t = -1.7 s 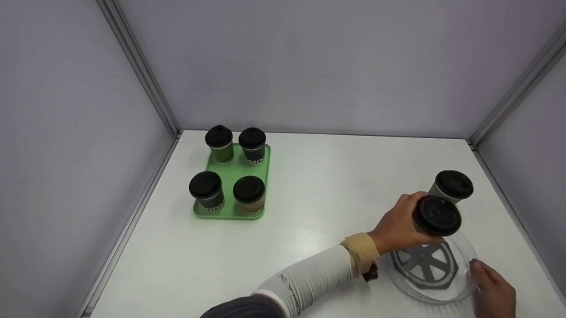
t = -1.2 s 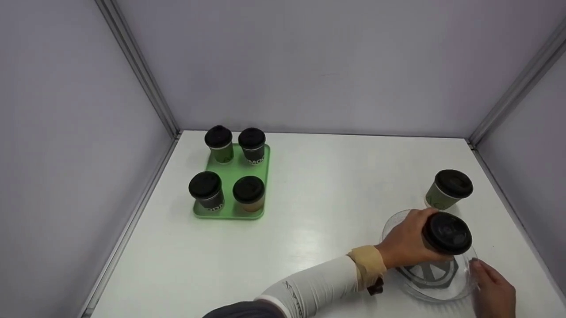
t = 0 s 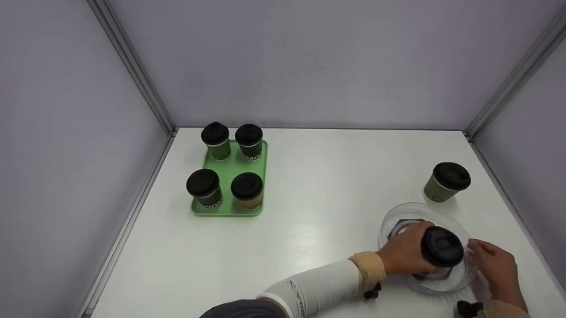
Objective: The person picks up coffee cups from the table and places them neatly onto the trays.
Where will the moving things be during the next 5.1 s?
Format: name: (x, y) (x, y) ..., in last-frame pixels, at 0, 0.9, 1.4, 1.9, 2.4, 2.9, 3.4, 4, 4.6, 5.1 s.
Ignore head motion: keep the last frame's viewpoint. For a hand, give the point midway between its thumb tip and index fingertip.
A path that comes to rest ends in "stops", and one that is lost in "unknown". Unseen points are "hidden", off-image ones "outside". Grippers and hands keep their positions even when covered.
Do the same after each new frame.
brown paper coffee cup with black lid: (438, 250) (434, 250) (433, 251) (411, 245) stops
left hand: (441, 248) (434, 243) (436, 251) (395, 230) (385, 228) stops
right hand: (467, 238) (466, 237) (466, 237) (466, 237) (468, 239) (475, 245) (467, 209) (453, 218) (460, 227) (466, 239)

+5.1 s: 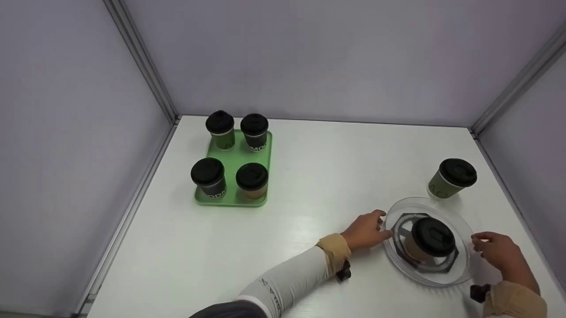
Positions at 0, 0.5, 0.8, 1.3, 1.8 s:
right hand: (470, 235) (473, 222) (456, 205) (453, 212) unknown

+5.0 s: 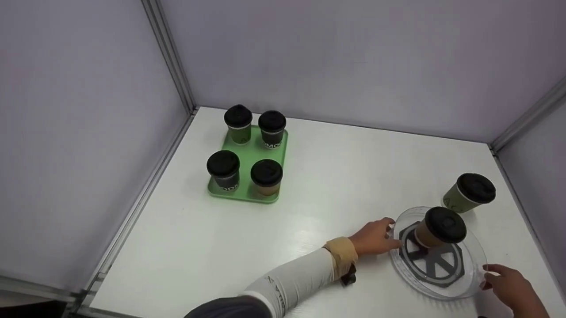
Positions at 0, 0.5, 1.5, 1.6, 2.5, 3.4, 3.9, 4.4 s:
green paper coffee cup with black lid: (469, 193) (469, 193) (469, 193) (469, 193) (470, 193) (487, 197) (504, 208) (513, 222)

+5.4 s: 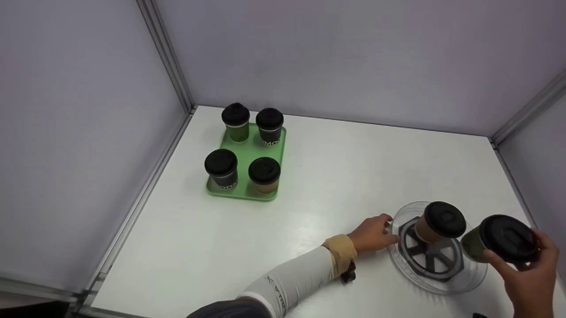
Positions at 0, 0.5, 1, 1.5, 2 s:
green paper coffee cup with black lid: (499, 240) (495, 250) (466, 257) (454, 261) (450, 264)
right hand: (506, 238) (500, 245) (472, 251) (459, 255) (453, 258)

